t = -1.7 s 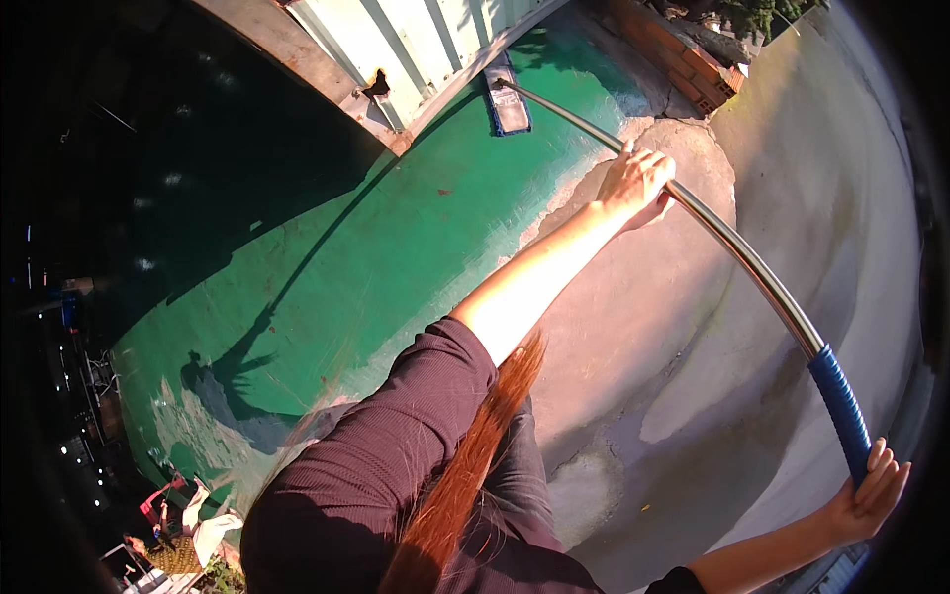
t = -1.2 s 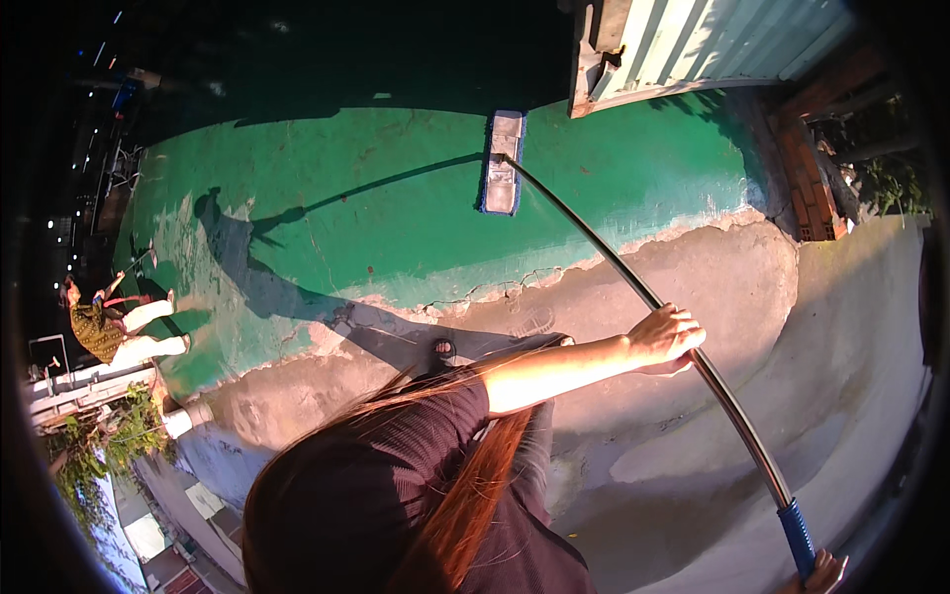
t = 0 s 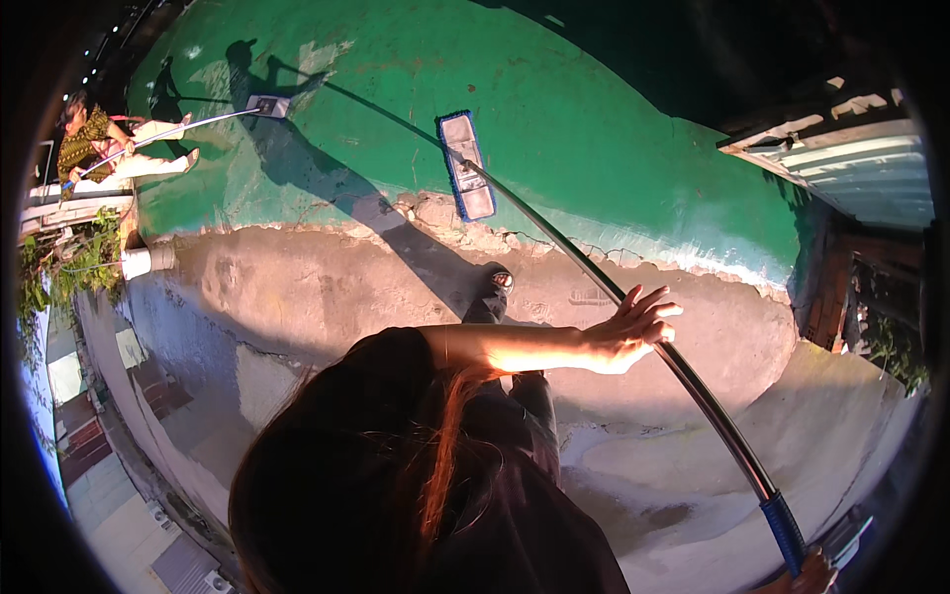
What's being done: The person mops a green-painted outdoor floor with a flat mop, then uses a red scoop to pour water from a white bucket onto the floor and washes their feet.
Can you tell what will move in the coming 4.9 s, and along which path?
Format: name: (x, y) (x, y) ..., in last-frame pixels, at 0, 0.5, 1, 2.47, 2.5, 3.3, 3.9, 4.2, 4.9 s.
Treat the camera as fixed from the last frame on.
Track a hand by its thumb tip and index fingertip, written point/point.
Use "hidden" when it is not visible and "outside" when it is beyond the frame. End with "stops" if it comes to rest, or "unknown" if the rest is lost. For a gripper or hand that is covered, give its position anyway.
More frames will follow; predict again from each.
flat mop with steel pole and blue grip: (601, 278) (770, 395) (617, 386) (245, 93) (241, 90) (303, 51) (207, 124) (206, 162) (253, 213)
left hand: (641, 338)/(662, 332) (745, 431)/(750, 424) (645, 470)/(648, 459) (307, 105)/(311, 100) (300, 104)/(303, 99) (350, 75)/(341, 77) (242, 136)/(240, 134) (244, 170)/(244, 165) (278, 244)/(278, 243)
right hand: (834, 527)/(811, 549) outside unknown

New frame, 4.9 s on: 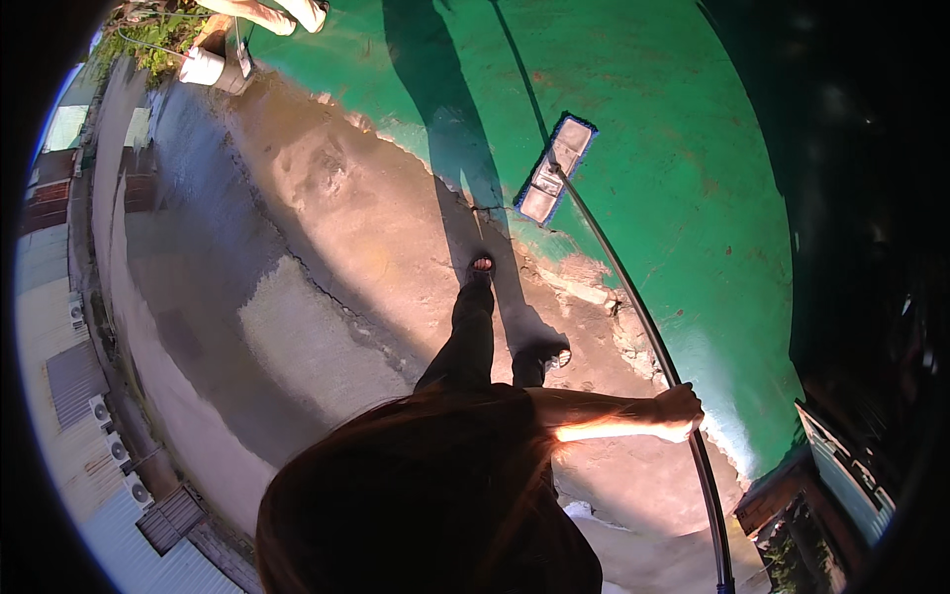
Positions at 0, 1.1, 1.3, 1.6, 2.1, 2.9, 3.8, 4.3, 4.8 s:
flat mop with steel pole and blue grip: (658, 345) (608, 415) (630, 438) (592, 392) (394, 181) (306, 36) (473, 95) (708, 153) (499, 30)
left hand: (681, 428)/(678, 422) (644, 484)/(634, 478) (652, 502)/(650, 497) (638, 449)/(634, 444) (447, 215)/(449, 202) (308, 267)/(310, 263) (537, 124)/(545, 154) (338, 182)/(338, 188) (308, 144)/(314, 144)
right hand: outside outside outside (665, 558)/(663, 555) (483, 413)/(496, 395) (387, 34)/(400, 31) unknown

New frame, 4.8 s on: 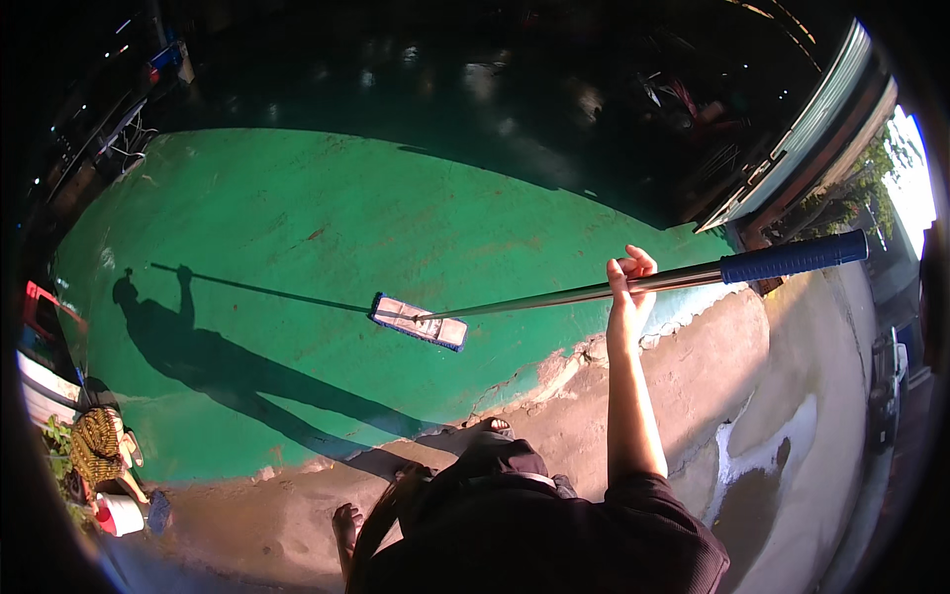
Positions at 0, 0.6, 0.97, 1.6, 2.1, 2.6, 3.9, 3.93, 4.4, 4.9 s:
flat mop with steel pole and blue grip: (594, 291) (438, 335) (422, 338) (420, 226) (457, 156) (508, 39) (247, 62) (241, 63) (170, 100) (97, 166)
left hand: (347, 507)/(348, 503) (377, 553)/(381, 552) (365, 547)/(364, 546) (304, 401)/(307, 400) (240, 339)/(245, 345) (279, 77)/(280, 79) (198, 245)/(203, 252) (188, 249)/(192, 256) (121, 275)/(125, 284) (200, 300)/(206, 298)
right hand: (616, 261)/(634, 246) (474, 277)/(480, 279) (448, 257)/(457, 251) (427, 205)/(429, 195) (424, 172)/(423, 169) (448, 118)/(447, 119) (250, 79)/(249, 79) (242, 83)/(241, 83) (163, 107)/(161, 110) (91, 174)/(91, 176)

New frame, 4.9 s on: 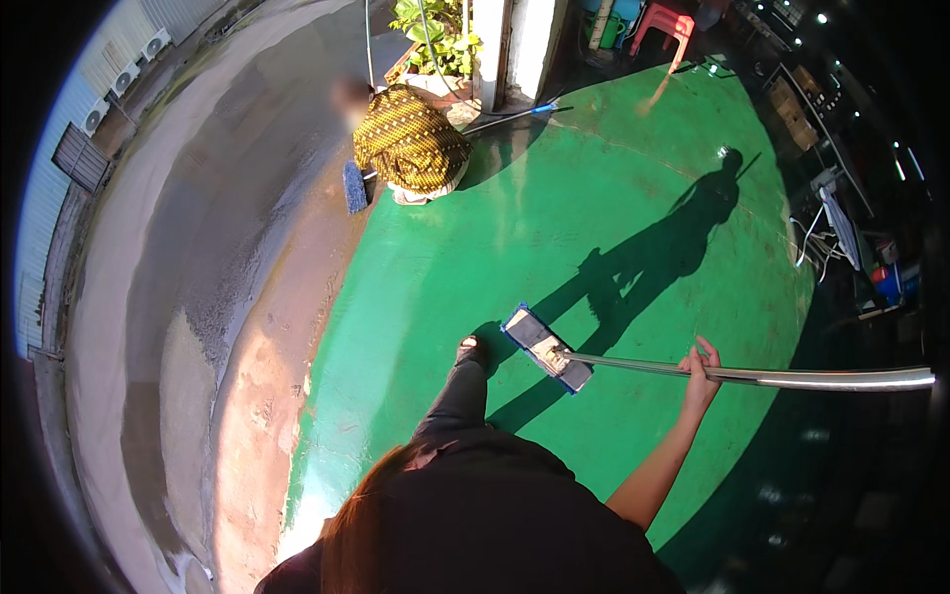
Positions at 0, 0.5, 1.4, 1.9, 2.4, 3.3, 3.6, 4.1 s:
flat mop with steel pole and blue grip: (698, 373) (740, 229) (743, 112) (726, 75) (702, 40) (654, 41) stops
left hand: (344, 504)/(348, 507) (465, 125)/(464, 128) (538, 78)/(534, 82) (593, 58)/(591, 60) (579, 46)/(576, 48) (563, 30)/(563, 30) (552, 35)/(551, 35) (552, 31)/(550, 31)
right hand: (693, 347)/(695, 338) (759, 211)/(755, 213) (750, 108)/(758, 109) (729, 74)/(733, 76) (705, 38)/(707, 40) (670, 32)/(672, 35) stops

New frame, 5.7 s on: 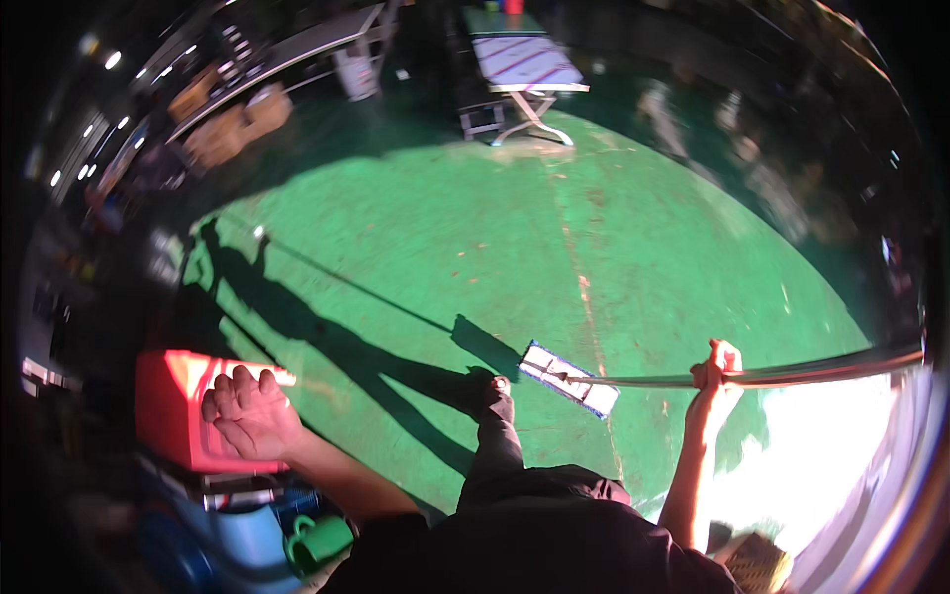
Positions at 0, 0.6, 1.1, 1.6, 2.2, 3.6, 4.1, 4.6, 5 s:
flat mop with steel pole and blue grip: (712, 380) (778, 421) (818, 371) (863, 321) (844, 279) (908, 400) (892, 438) (905, 424) (897, 422)
left hand: (220, 433)/(216, 444) (651, 241)/(656, 246) (746, 341)/(753, 340) (820, 348)/(810, 344) (849, 288)/(843, 285) (909, 403)/(906, 404) (891, 438)/(894, 436) (884, 419)/(888, 415) (880, 420)/(880, 420)
right hand: (725, 353)/(721, 352) (811, 421)/(806, 416) (835, 360)/(831, 361) (890, 281)/(892, 285) (642, 376)/(639, 372) (832, 503)/(830, 503) unknown

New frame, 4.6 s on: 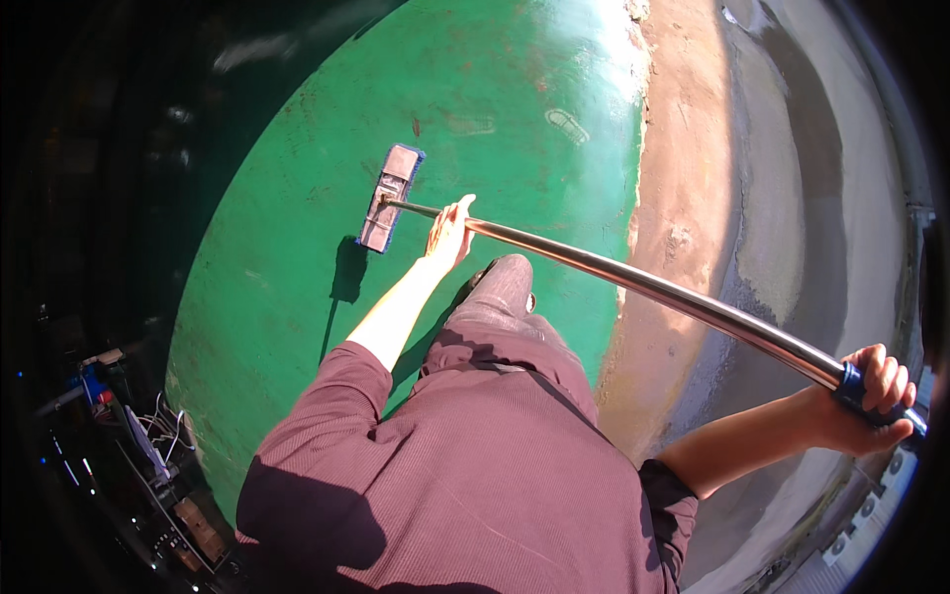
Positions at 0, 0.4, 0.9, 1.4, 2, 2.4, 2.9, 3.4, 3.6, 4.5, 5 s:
flat mop with steel pole and blue grip: (512, 236) (565, 114) (701, 122) (722, 112) (528, 54) (421, 198) (525, 291) (653, 92) (687, 72) (728, 302) (782, 229)
left hand: (477, 224)/(476, 194) (532, 144)/(529, 146) (730, 138)/(726, 135) (753, 128)/(751, 127) (523, 74)/(525, 69) (421, 225)/(411, 225) (523, 308)/(499, 322) (647, 93)/(627, 80) (691, 73)/(677, 65) (676, 322)/(667, 323) (733, 244)/(718, 240)
right hand: (902, 420)/(898, 397) (809, 116)/(795, 132) unknown

